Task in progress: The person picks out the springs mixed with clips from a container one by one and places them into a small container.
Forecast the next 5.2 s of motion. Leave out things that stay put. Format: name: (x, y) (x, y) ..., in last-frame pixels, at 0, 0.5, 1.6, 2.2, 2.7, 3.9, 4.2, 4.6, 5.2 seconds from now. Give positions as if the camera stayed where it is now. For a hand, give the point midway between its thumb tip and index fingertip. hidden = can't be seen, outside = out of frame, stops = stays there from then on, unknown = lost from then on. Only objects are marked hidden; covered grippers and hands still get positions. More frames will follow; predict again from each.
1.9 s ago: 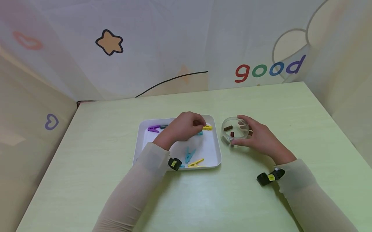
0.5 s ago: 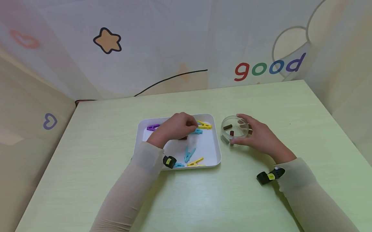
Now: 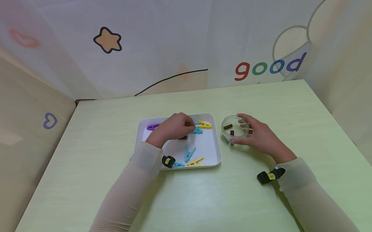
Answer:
red coil spring: (184, 137) (184, 137) (182, 140) hidden hidden (190, 131) (190, 130) (192, 129) (196, 127)
left hand: (197, 129) (194, 130) (191, 134) (186, 136) (185, 137) (194, 133) (195, 132) (196, 131) (200, 129)

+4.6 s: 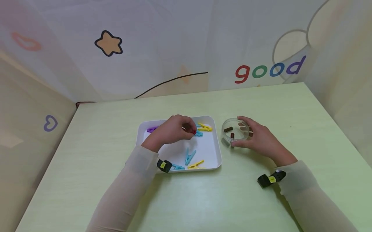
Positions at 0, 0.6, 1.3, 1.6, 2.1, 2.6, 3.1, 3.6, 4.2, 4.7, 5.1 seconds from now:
red coil spring: (192, 131) (197, 130) (202, 127) (206, 126) (211, 126) (214, 125) (217, 126) (220, 126) (223, 125) (225, 124) (228, 125)
left hand: (196, 133) (200, 131) (205, 128) (208, 127) (212, 127) (215, 127) (218, 128) (220, 127) (223, 126) (226, 126) (228, 126)

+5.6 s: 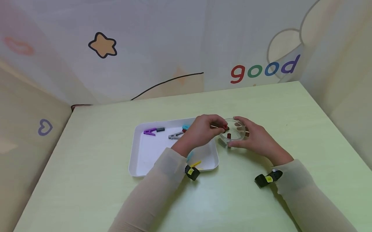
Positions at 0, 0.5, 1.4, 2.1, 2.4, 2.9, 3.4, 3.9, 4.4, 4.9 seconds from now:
left hand: (226, 127) (225, 127) (222, 126) (218, 124) (215, 122) (210, 121) (207, 121) (204, 121) (202, 123) (200, 124)

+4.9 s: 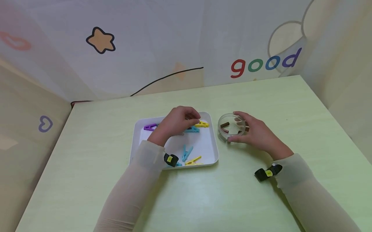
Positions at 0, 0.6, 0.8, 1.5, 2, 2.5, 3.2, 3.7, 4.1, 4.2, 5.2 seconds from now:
left hand: (200, 120) (198, 121) (198, 121) (196, 123) (195, 124) (194, 124) (189, 125) (187, 126) (186, 126) (186, 126) (190, 127)

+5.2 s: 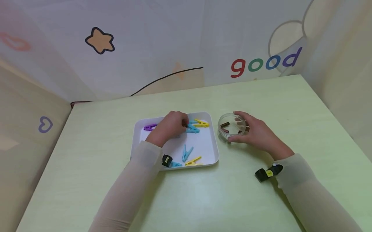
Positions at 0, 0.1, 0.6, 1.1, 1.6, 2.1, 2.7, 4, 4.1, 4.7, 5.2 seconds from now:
reddish-brown coil spring: (185, 124) (186, 124) (189, 122) (190, 120) (193, 121) (196, 120) (201, 118) (211, 118) (212, 118) (218, 118) (222, 119)
left hand: (190, 127) (191, 127) (194, 125) (195, 123) (198, 123) (200, 122) (204, 120) (214, 121) (215, 120) (219, 120) (224, 121)

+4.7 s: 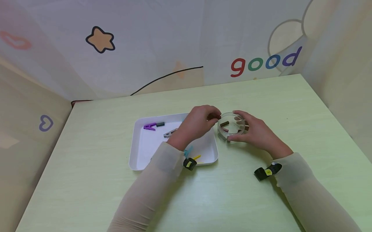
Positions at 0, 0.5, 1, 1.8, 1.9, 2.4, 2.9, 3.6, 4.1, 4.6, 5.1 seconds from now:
reddish-brown coil spring: (217, 117) (221, 118) (225, 119) (227, 121) (227, 125) stops
left hand: (219, 119) (223, 120) (227, 121) (229, 123) (228, 122) (227, 123) (225, 120) (216, 117) (209, 115) (201, 113) (192, 112)

